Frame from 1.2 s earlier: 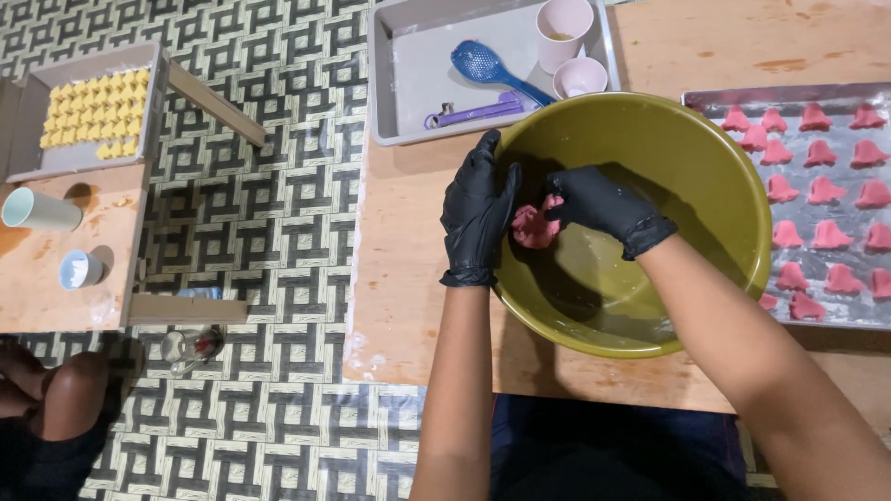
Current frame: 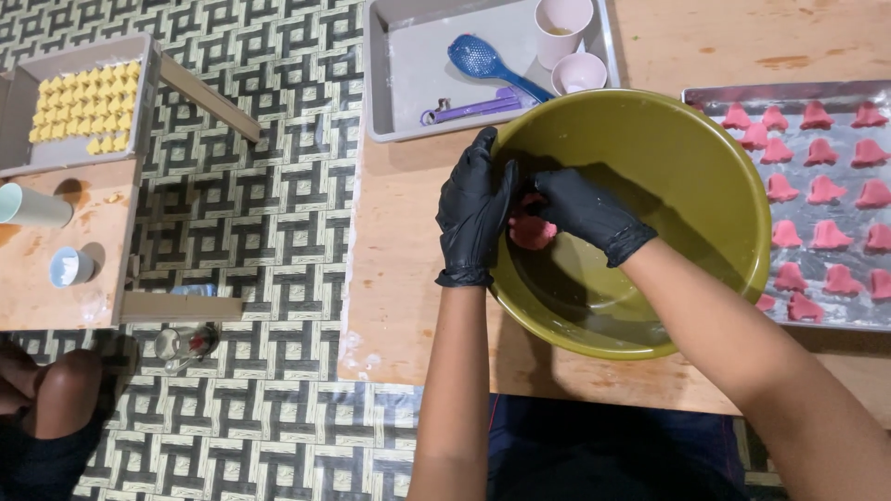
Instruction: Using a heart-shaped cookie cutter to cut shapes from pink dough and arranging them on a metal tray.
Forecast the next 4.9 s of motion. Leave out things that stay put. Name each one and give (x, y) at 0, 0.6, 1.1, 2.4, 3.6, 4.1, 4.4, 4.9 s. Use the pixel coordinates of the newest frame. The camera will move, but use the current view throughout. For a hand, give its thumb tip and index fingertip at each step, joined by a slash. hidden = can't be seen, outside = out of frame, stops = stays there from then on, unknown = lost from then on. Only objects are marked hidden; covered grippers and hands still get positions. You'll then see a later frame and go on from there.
small piece of pink dough: (533, 202) (536, 204) (550, 170) (600, 164) (577, 125) (635, 155) (589, 123) (632, 146)
right hand: (530, 214)/(528, 196) (531, 225)/(528, 197) (539, 184)/(545, 174) (609, 102)/(588, 150) (600, 110)/(583, 113) (668, 74)/(657, 142) (606, 109)/(587, 95) (663, 71)/(651, 134)

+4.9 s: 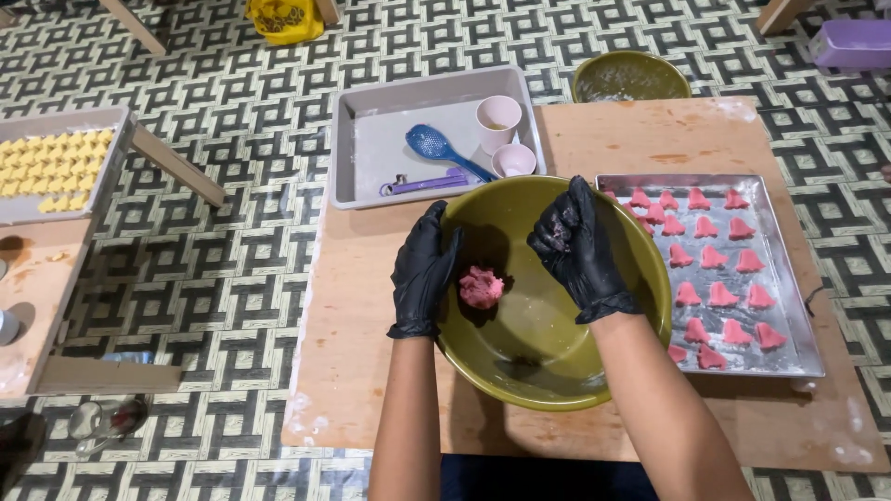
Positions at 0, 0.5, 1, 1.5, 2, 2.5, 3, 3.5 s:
small piece of pink dough: (560, 232) (558, 218) (525, 207) (560, 225) (555, 221) hidden hidden hidden
right hand: (579, 179)/(574, 224) (565, 182)/(541, 184) (540, 195)/(529, 186) (579, 181)/(573, 213) (560, 188)/(539, 184) (521, 221)/(529, 234) (492, 303)/(499, 280) (491, 288)/(503, 278)

